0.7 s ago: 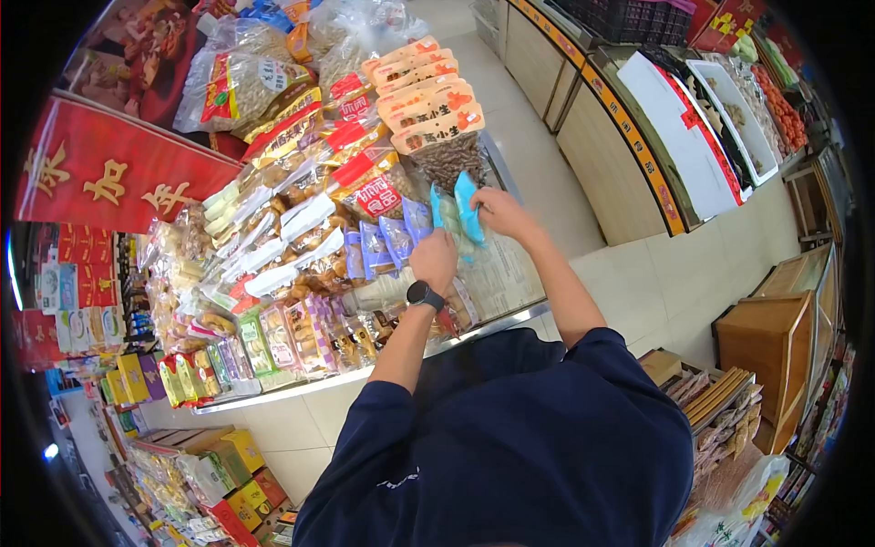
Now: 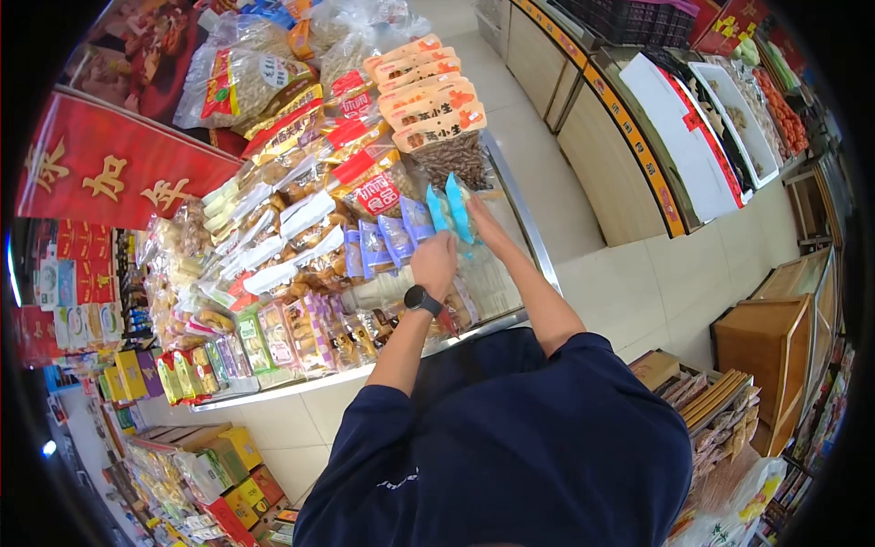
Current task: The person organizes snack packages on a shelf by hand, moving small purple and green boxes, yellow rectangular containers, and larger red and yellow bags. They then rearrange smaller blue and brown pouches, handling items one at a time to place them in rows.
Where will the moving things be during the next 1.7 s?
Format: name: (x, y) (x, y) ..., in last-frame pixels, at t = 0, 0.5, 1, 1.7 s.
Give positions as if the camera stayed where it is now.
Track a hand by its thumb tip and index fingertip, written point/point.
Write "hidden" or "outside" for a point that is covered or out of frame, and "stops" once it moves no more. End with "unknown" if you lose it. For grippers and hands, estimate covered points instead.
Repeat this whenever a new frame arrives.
clear snack pouch with dark red top: (457, 308) (457, 308) (439, 303) (443, 306)
left hand: (453, 238)/(448, 240) (410, 280)/(406, 276) (420, 321)/(413, 323) (430, 320)/(418, 324)
right hand: (469, 201)/(474, 193) (488, 252)/(490, 246) (439, 315)/(452, 311) (457, 297)/(454, 291)

